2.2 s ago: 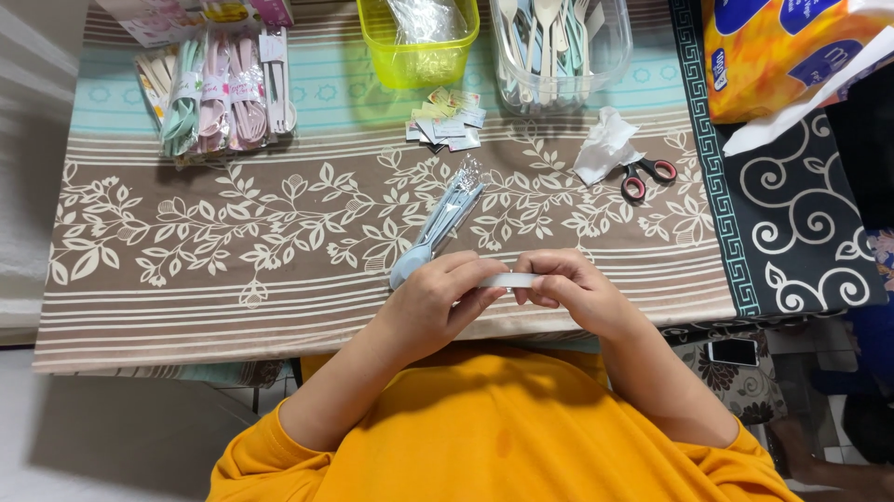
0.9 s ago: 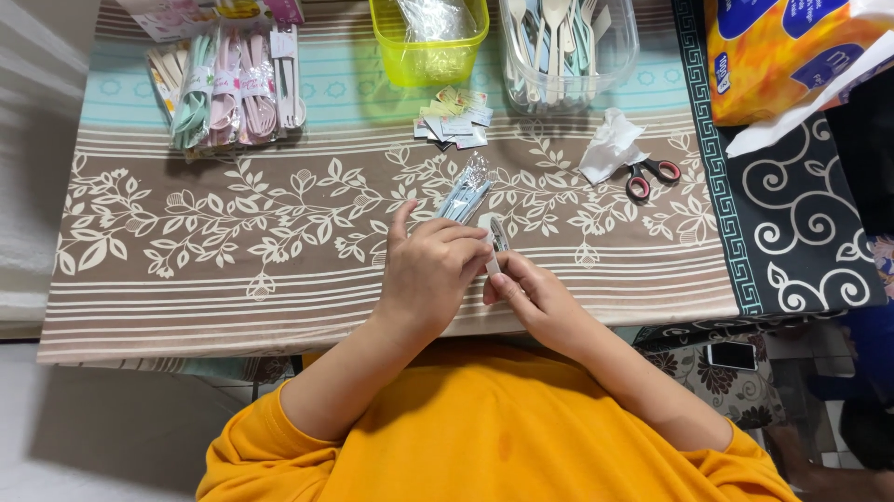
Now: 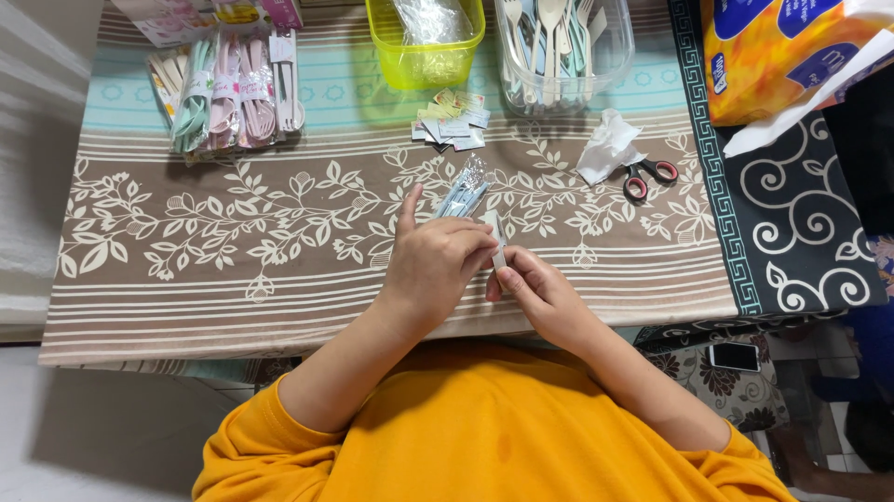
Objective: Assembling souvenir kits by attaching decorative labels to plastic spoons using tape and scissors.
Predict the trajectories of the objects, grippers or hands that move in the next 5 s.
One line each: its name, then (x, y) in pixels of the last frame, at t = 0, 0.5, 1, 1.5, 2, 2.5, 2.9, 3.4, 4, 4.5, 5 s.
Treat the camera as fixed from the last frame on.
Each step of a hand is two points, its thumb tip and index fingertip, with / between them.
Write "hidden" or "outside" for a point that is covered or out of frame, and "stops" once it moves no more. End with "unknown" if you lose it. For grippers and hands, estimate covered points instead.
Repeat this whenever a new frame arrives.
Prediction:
roll of clear tape: (496, 243) (505, 260) (507, 258) (510, 255) (525, 272) (521, 272) (518, 271) (514, 237) (507, 271) stops
left hand: (498, 249)/(491, 245) (502, 241)/(495, 234) (502, 244)/(493, 247) (514, 242)/(511, 229) (521, 246)/(513, 261) (523, 253)/(511, 260) (520, 252)/(513, 257) (502, 269)/(511, 243) (508, 270)/(501, 261) stops
right hand: (502, 268)/(483, 274) (505, 264)/(486, 268) (506, 265)/(484, 264) (515, 265)/(494, 271) (542, 281)/(514, 293) (532, 273)/(523, 299) (530, 272)/(520, 302) (531, 249)/(536, 252) (516, 279)/(507, 292) (525, 279)/(502, 284) (527, 280)/(506, 285)

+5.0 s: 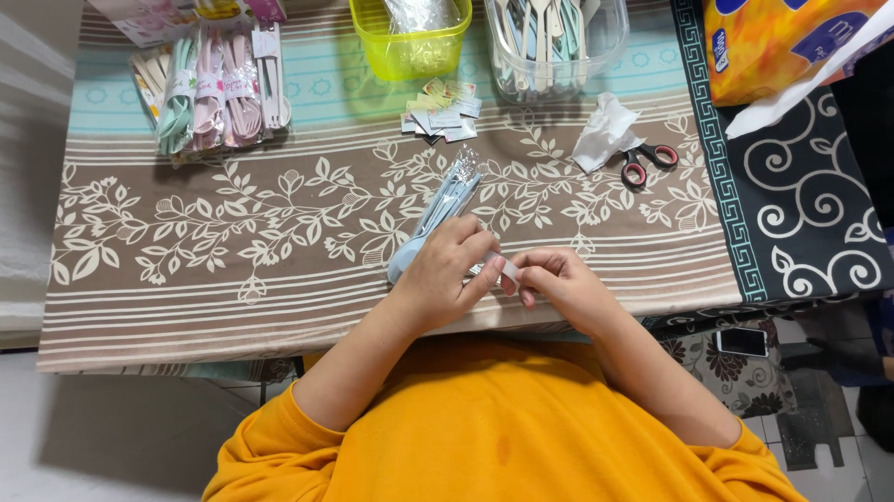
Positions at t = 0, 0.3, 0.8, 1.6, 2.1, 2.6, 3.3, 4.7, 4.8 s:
roll of clear tape: (500, 268) (495, 240) (487, 232) (493, 228) (505, 225) (513, 237) (514, 240) (520, 261) (518, 262)
red and black scissors: (637, 156) (637, 156) (637, 156) (637, 156) (637, 156) (642, 157) (700, 199) (577, 232) (574, 233)
left hand: (501, 263)/(497, 257) (490, 239)/(493, 209) (490, 248)/(479, 253) (479, 245)/(476, 218) (499, 206)/(494, 204) (503, 205)/(497, 203) (510, 206)/(503, 209) (524, 223)/(516, 220) (520, 223)/(514, 221)
right hand: (521, 274)/(500, 279) (513, 265)/(491, 254) (503, 268)/(489, 251) (496, 260)/(483, 252) (510, 235)/(494, 235) (643, 171)/(659, 161) (723, 227)/(735, 235) (606, 260)/(607, 213) (603, 259)/(604, 214)

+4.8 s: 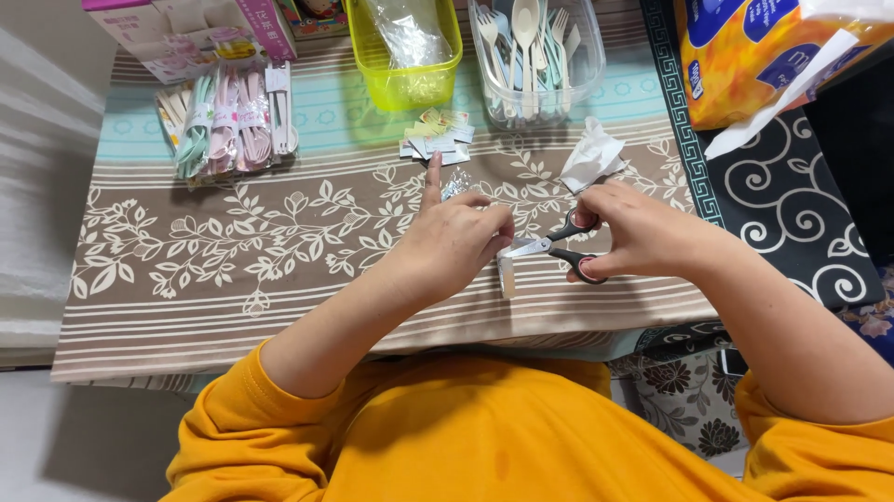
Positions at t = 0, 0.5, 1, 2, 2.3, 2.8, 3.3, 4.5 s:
roll of clear tape: (506, 275) (506, 270) (530, 233) (557, 245) stops
red and black scissors: (556, 245) (555, 243) (588, 204) (605, 174) stops
blue cutlery set in clear wrapper: (455, 187) (455, 187) (455, 187) (455, 187) (430, 236) (458, 169) (423, 98) (415, 117)
left hand: (508, 238)/(502, 236) (505, 228)/(501, 228) (493, 187)/(492, 187) (482, 218)/(496, 214) (429, 222)/(418, 213) (463, 167)/(463, 139) (459, 89)/(459, 72) (429, 79)/(428, 65)
right hand: (588, 273)/(589, 230) (589, 267)/(597, 236) (609, 231)/(626, 211) (513, 220)/(510, 215) (531, 204)/(522, 202) (504, 156)/(546, 86) (468, 106)/outside (448, 72)/(464, 9)

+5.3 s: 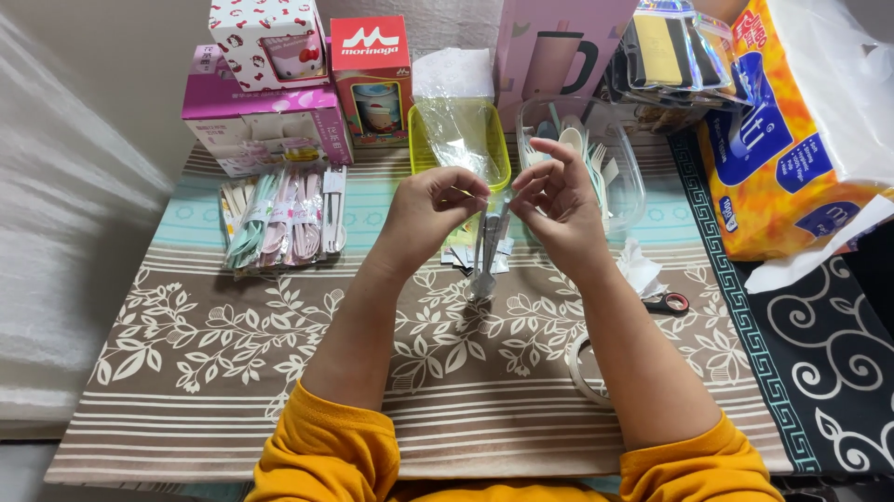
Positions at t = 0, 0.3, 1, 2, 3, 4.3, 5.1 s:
blue cutlery set in clear wrapper: (489, 247) (489, 247) (490, 251) (498, 257) (496, 250) (491, 243) (467, 219)
left hand: (483, 206)/(488, 191) (477, 204)/(485, 201) (482, 209)/(485, 195) (504, 237)/(499, 210) (485, 218)/(494, 199) (481, 220)/(488, 189) (442, 150)/(442, 142)
right hand: (510, 203)/(534, 142) (514, 209)/(536, 143) (516, 208)/(527, 147) (521, 223)/(552, 180) (511, 245)/(502, 228) (470, 260)/(507, 234) (472, 260)/(468, 242)

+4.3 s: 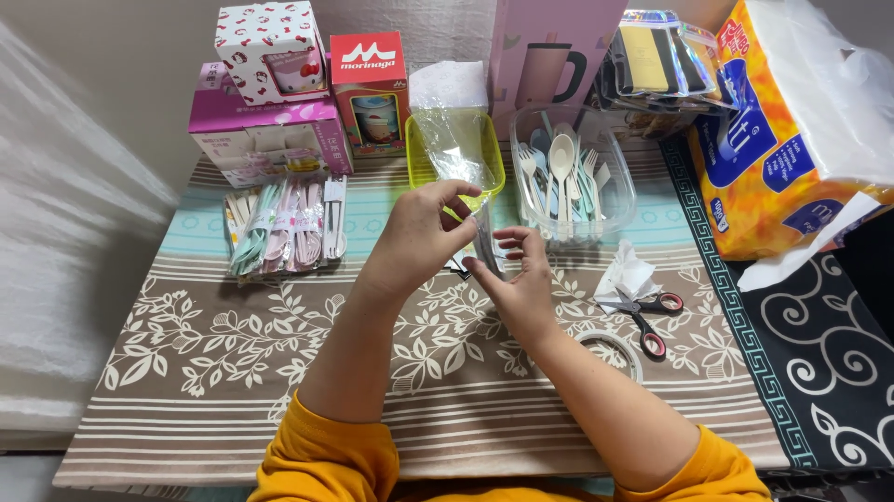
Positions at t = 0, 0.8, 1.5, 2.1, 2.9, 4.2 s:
blue cutlery set in clear wrapper: (483, 244) (460, 222) (476, 217) (453, 247) (458, 268) (446, 258)
left hand: (473, 222)/(479, 192) (434, 156)/(435, 149) (481, 220)/(479, 193) (444, 278)/(447, 266) (429, 270)/(435, 264) (451, 291)/(448, 265)
right hand: (464, 261)/(499, 236) (466, 261)/(462, 244) (446, 278)/(454, 247) (431, 305)/(447, 284) (509, 236)/(511, 222) (459, 311)/(458, 300)

